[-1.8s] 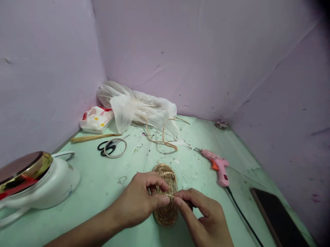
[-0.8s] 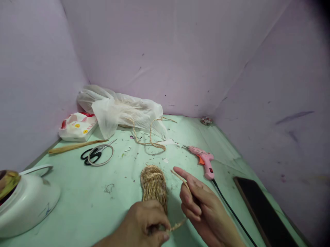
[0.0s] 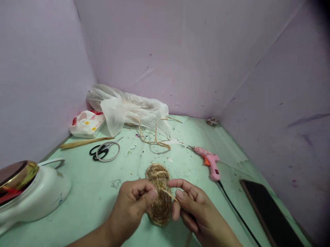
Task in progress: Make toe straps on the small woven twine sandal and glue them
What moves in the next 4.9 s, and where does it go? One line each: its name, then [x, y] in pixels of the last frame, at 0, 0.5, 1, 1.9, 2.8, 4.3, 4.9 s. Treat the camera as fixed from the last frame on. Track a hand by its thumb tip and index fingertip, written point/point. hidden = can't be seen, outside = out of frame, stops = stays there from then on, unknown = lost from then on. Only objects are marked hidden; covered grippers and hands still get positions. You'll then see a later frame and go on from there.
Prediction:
small woven twine sandal: [159, 195] [158, 195] [155, 203] [157, 197] [166, 187] [167, 186] [160, 194]
short braided twine strand: [173, 197] [180, 182] [161, 191] [159, 188] [159, 189] [158, 186] [170, 210]
left hand: [157, 189]/[153, 203] [150, 192]/[141, 199] [148, 195]/[151, 193] [154, 188]/[153, 190] [155, 189]/[155, 195] [157, 189]/[159, 194] [151, 184]/[158, 189]
right hand: [174, 188]/[167, 187] [180, 184]/[180, 190] [166, 197]/[160, 197] [166, 195]/[160, 198] [168, 196]/[162, 200] [169, 193]/[163, 198] [179, 177]/[175, 169]

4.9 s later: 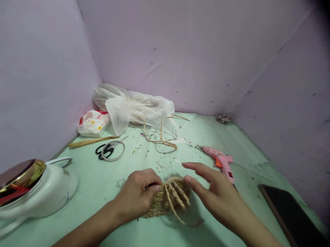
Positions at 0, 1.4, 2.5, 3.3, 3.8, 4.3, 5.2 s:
small woven twine sandal: [166, 198] [163, 206] [166, 189] [167, 189] [163, 188] [166, 192] [171, 188]
short braided twine strand: [177, 216] [177, 226] [159, 219] [165, 215] [169, 219] [169, 210] [173, 210]
black-handled scissors: [109, 148] [112, 144] [109, 149] [109, 149] [109, 149] [109, 149] [106, 140]
thin metal ring: [113, 150] [115, 151] [119, 154] stops
left hand: [156, 186]/[164, 192] [111, 145]/[110, 145] [166, 189]/[162, 200] [166, 188]/[163, 202] [167, 193]/[164, 210] [143, 165]/[144, 171] [101, 151]/[103, 143]
right hand: [187, 180]/[182, 171] [178, 190]/[169, 185] [174, 184]/[167, 174] [177, 191]/[170, 181] [170, 189]/[171, 188] [173, 185]/[175, 186] [179, 179]/[180, 180]

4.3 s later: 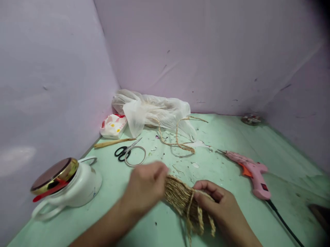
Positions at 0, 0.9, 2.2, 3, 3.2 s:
small woven twine sandal: [184, 198] [189, 195] [188, 190] [186, 190] [185, 190]
short braided twine strand: [188, 218] [192, 219] [196, 220] [191, 217] [191, 217]
black-handled scissors: [126, 150] [124, 142] hidden hidden [175, 207]
left hand: [160, 168]/[161, 174] [120, 152]/[122, 144] unknown
right hand: [192, 191]/[194, 192] [198, 186]/[199, 186] [203, 186]/[202, 184] [201, 191]/[198, 188] [202, 192]/[199, 188]

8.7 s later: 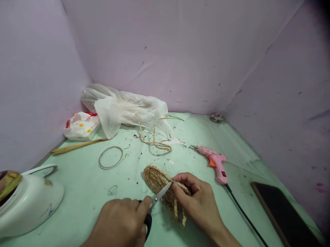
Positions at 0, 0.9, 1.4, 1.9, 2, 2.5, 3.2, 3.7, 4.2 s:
small woven twine sandal: [163, 188] [165, 187] [161, 214] [172, 231] [159, 222] [150, 212] [154, 215] [156, 217] [158, 214]
short braided twine strand: hidden hidden [169, 229] outside [163, 240] [153, 218] [160, 199] stops
black-handled scissors: [153, 202] [155, 199] [113, 165] [110, 172] stops
left hand: [140, 226]/[150, 214] [141, 224]/[156, 205] [112, 171]/[111, 169] [162, 237]/[168, 242] [159, 239]/[166, 235] [153, 196]/[150, 192] [157, 203]/[154, 200] [159, 204]/[155, 203] [155, 205]/[158, 206]
right hand: [174, 186]/[172, 185] [174, 185]/[173, 185] [175, 209]/[176, 204] [173, 234]/[170, 230] [169, 221]/[166, 219] [151, 245]/[158, 210] [165, 213]/[160, 210] [172, 200]/[164, 204] [169, 201]/[165, 205]

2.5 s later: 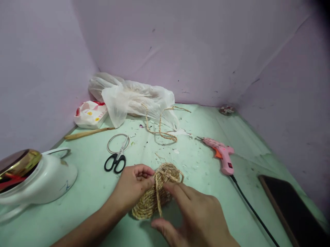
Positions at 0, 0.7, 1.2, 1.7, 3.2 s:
small woven twine sandal: [156, 193] [160, 196] [162, 198] [163, 196] [168, 186]
short braided twine strand: [158, 198] [166, 184] [165, 185] [164, 184] [200, 202]
black-handled scissors: [118, 157] [118, 157] [118, 157] [118, 157] [137, 167]
left hand: [158, 180]/[156, 177] [163, 186]/[160, 184] [164, 187]/[160, 186] [160, 188]/[163, 189] [131, 171]/[132, 157]
right hand: [156, 220]/[163, 191] [170, 196]/[165, 192] [177, 184]/[169, 188] [175, 185]/[170, 188] [179, 185]/[176, 176]

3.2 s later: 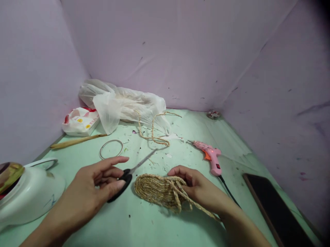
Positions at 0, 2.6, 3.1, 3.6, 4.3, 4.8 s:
small woven twine sandal: [161, 191] [161, 184] [161, 183] [159, 187] [159, 189] [161, 198]
black-handled scissors: [130, 174] hidden hidden [143, 205] [110, 163] [119, 166]
right hand: [171, 189]/[169, 180] [167, 180]/[163, 178] [167, 181]/[162, 174] [166, 180]/[168, 176] [169, 183]/[171, 182] [165, 187]/[166, 184]

